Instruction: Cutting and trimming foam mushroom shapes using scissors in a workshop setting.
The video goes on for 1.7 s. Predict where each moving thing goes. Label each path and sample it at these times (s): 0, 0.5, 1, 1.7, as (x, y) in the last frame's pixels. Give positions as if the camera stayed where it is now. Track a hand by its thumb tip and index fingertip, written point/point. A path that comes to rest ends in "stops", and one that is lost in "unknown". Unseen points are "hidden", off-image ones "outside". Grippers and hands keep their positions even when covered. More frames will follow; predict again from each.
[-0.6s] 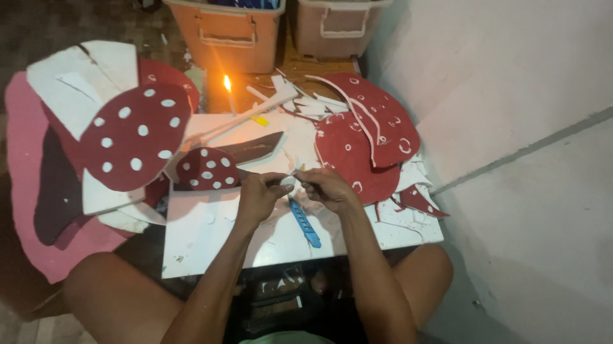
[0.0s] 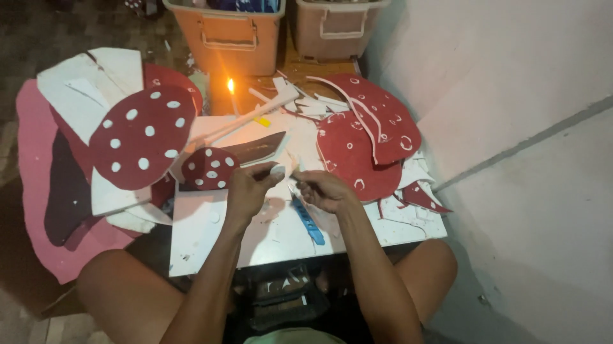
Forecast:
small white foam piece: (278, 171) (282, 164) (281, 163) (281, 157)
small yellowish blade: (295, 173) (296, 162) (291, 168) (297, 158)
left hand: (283, 176)/(278, 166) (283, 163)/(281, 161) (279, 157)/(282, 160) (274, 152)/(281, 158)
right hand: (299, 169)/(306, 174) (294, 166)/(300, 170) (287, 172)/(294, 178) (289, 163)/(294, 166)

